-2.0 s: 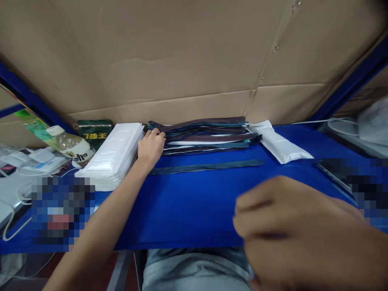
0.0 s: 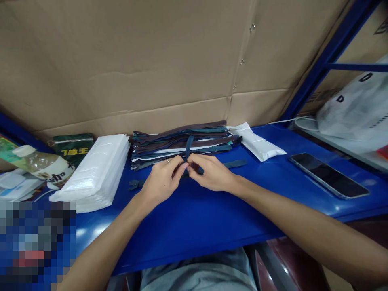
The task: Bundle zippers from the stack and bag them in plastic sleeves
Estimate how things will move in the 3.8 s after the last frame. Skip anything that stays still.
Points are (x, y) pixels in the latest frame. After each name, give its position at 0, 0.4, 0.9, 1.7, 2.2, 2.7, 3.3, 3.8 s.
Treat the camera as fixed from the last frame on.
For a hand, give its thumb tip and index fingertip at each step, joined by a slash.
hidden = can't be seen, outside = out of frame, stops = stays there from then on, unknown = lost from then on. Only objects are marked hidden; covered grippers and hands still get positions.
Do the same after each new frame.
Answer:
teal zipper: (189, 146) (192, 144) (186, 141) (182, 159) (189, 153) (195, 172) (192, 167) (192, 167)
left hand: (184, 166)/(181, 172) (179, 163)/(175, 170) (136, 151)/(130, 156) (188, 174)/(185, 174) (148, 159)/(147, 163) (135, 182)/(132, 183) (140, 159)/(140, 157) (139, 151)/(140, 150)
right hand: (189, 169)/(192, 171) (194, 161)/(197, 164) unknown

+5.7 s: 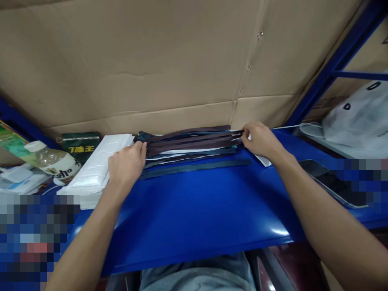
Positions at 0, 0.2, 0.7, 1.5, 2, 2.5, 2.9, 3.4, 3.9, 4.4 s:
brown zipper: (194, 141) (192, 143) (187, 159) (193, 152) (196, 168) stops
left hand: (146, 147)/(141, 153) (146, 147)/(140, 145) (188, 173)/(181, 171) (159, 160)/(159, 164) (144, 174)/(140, 179) (147, 170)/(139, 175) (147, 157)/(146, 154) (154, 151)/(155, 149) (192, 170)/(192, 169) (146, 149)/(146, 149)
right hand: (244, 135)/(242, 137) (236, 138)/(238, 142) (196, 167)/(194, 162) (222, 150)/(220, 145) (253, 153)/(249, 149) unknown

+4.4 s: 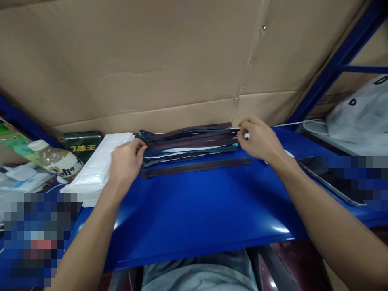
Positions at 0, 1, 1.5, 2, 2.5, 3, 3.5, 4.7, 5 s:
brown zipper: (193, 141) (186, 154) (200, 155) (196, 167) stops
navy zipper: hidden hidden (186, 144) (186, 144) (188, 145) (184, 149) (191, 153) (188, 154) (187, 156)
left hand: (146, 148)/(147, 147) (186, 167)/(186, 168) (145, 165)/(145, 169) (147, 159)/(143, 161) (144, 152)/(144, 153) (188, 166)/(190, 165) (182, 163)/(183, 163) (189, 172)/(189, 172) (181, 166)/(182, 167)
right hand: (239, 135)/(240, 138) (198, 166)/(197, 164) (266, 146)/(258, 141) unknown

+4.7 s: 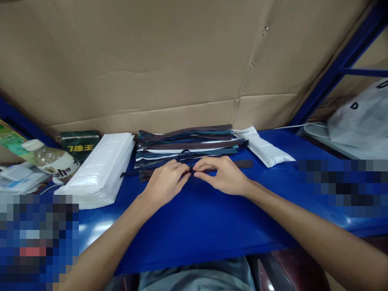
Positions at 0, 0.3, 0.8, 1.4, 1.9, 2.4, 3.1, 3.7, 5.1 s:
navy zipper: (187, 156) (186, 158) (199, 159) (195, 166) stops
brown zipper: hidden hidden (193, 145) (193, 145) (195, 146) (200, 153) (200, 155) (188, 142) (197, 155)
left hand: (188, 174)/(189, 174) (180, 168)/(181, 170) (142, 168)/(140, 169) (143, 156)/(139, 153) (142, 149)/(139, 150) (180, 162)/(181, 161) (195, 170)/(197, 170) (132, 144)/(132, 145) (147, 161)/(144, 165)
right hand: (197, 175)/(194, 172) (204, 165)/(201, 164) (263, 150)/(255, 147) (237, 148)/(240, 145) (212, 161)/(217, 161) (200, 166)/(197, 163) (197, 171)/(198, 174) (240, 138)/(239, 141) unknown

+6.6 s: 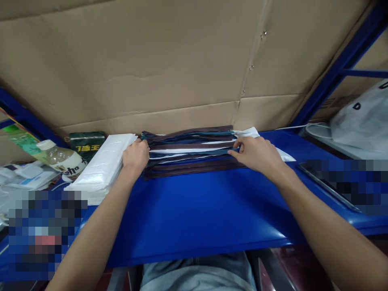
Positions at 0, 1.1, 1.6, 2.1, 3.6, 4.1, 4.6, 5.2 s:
brown zipper: (194, 145) (197, 150) (192, 143) (195, 150) (198, 151) (196, 166) stops
left hand: (147, 148)/(146, 148) (195, 169)/(191, 174) (149, 145)/(143, 150) (180, 161)/(174, 164) (147, 155)/(143, 160) (146, 157)/(141, 159) (143, 151)/(142, 152) (191, 165)/(192, 167)
right hand: (231, 151)/(237, 149) (197, 171)/(199, 174) (239, 140)/(238, 142) (216, 154)/(217, 153) (263, 143)/(260, 140) unknown

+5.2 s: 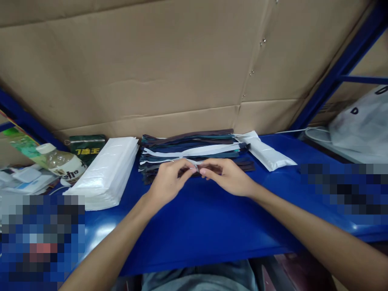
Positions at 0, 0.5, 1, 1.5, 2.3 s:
white zipper: (188, 158) (189, 161) (191, 160) (198, 158) (194, 140)
left hand: (193, 168)/(195, 171) (200, 173)/(200, 174) (203, 174)/(199, 179) (201, 172)/(206, 173) (143, 149)/(141, 143)
right hand: (202, 172)/(197, 171) (202, 172)/(197, 168) (201, 173)/(201, 174) (202, 171)/(204, 175) (247, 140)/(248, 142)

